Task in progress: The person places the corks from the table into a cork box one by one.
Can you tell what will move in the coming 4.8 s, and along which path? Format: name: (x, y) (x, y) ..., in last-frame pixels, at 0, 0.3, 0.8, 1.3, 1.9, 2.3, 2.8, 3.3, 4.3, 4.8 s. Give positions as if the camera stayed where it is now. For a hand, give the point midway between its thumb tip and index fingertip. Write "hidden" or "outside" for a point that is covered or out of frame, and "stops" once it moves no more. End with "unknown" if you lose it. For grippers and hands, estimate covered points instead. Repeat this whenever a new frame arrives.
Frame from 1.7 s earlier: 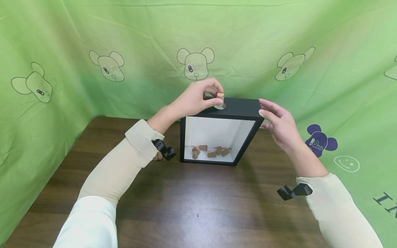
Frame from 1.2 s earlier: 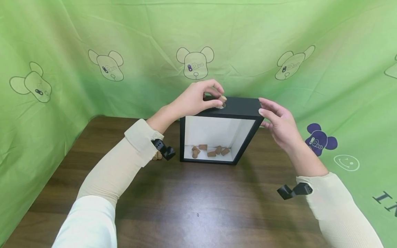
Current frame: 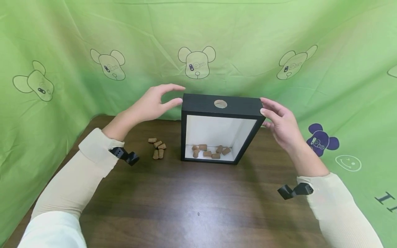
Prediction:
brown cork: (152, 141) (152, 141) (152, 141) (152, 141) (152, 141) (152, 141) (152, 140) (152, 140) (149, 131) (150, 125)
left hand: (194, 95) (176, 102) (157, 120) (151, 136) (157, 139) (161, 138) (164, 139) (165, 139) (161, 130) (163, 123)

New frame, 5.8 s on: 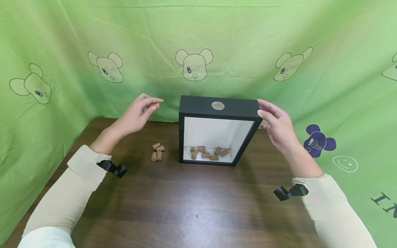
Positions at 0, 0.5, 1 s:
brown cork: (155, 105) (166, 95) (180, 91)
left hand: (170, 104) (179, 96) (193, 91)

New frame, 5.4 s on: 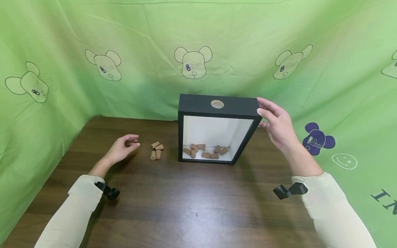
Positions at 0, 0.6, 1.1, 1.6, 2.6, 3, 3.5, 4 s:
brown cork: (155, 144) (155, 144) (155, 144) (155, 144) (152, 141) (146, 138) (142, 133) (142, 129)
left hand: (149, 140) (161, 143) (167, 144) (166, 144) (162, 141) (156, 137) (153, 132) (153, 128)

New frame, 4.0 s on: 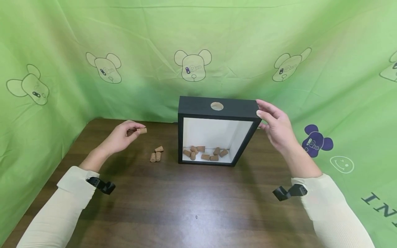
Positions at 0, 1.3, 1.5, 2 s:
brown cork: (142, 131) (153, 111) (157, 107) (180, 99)
left hand: (153, 130) (164, 110) (169, 106) (192, 98)

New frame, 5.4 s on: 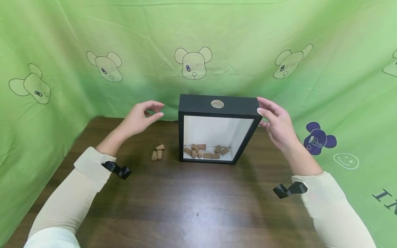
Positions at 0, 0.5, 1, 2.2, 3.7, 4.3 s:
brown cork: (160, 147) (160, 147) (160, 147) (160, 148) (149, 131) (148, 120)
left hand: (174, 110) (166, 130) (166, 142) (173, 146) (162, 130) (162, 119)

